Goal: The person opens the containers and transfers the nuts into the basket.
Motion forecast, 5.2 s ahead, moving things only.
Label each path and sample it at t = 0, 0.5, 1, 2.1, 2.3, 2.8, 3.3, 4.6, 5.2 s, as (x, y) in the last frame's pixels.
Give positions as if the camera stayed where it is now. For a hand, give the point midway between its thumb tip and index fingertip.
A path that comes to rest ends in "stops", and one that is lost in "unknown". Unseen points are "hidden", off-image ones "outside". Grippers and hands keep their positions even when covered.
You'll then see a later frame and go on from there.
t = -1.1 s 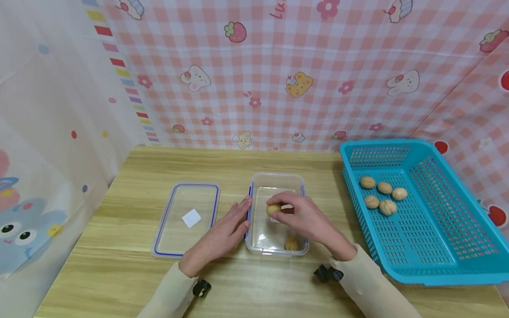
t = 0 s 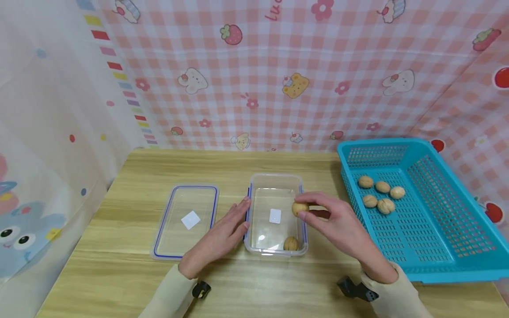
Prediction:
brown walnut: (301, 208) (325, 206) (366, 203) (392, 201) (390, 200) (383, 199) (375, 202) (373, 211) (372, 211)
right hand: (293, 206) (319, 202) (357, 199) (380, 197) (378, 197) (370, 195) (363, 199) (360, 209) (362, 207)

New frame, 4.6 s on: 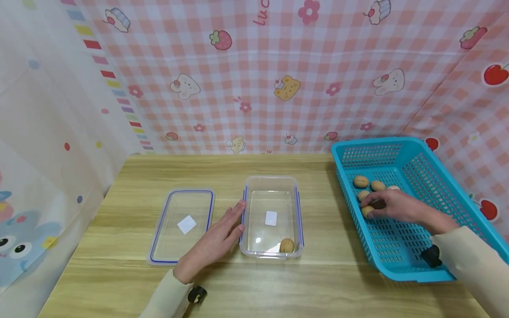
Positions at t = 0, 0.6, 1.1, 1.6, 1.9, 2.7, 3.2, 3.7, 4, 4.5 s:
right hand: (356, 209) (357, 207) (365, 195) (373, 185) (373, 183) (361, 193) (343, 207) (318, 213) (303, 217) (287, 222)

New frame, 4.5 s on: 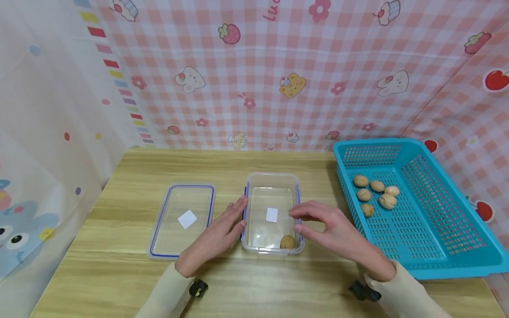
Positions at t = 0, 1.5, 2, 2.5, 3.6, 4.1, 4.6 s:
brown walnut: (288, 242) (288, 242) (285, 242) (279, 242) (266, 236) stops
right hand: (289, 218) (278, 232) (279, 237) (271, 235) (259, 232) stops

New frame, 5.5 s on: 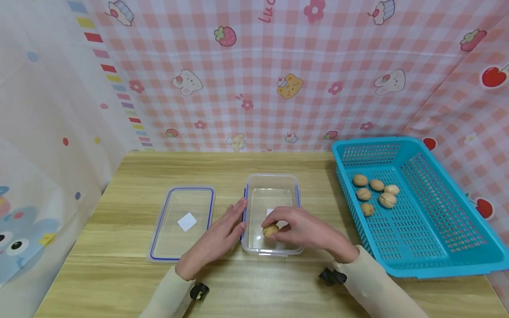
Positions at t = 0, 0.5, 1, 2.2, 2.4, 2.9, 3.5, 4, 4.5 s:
brown walnut: (270, 231) (278, 229) (292, 222) (353, 198) (361, 194) (378, 189) (383, 191) (384, 199) (382, 207)
right hand: (264, 230) (272, 229) (286, 221) (345, 197) (352, 195) (369, 187) (371, 188) (372, 196) (370, 206)

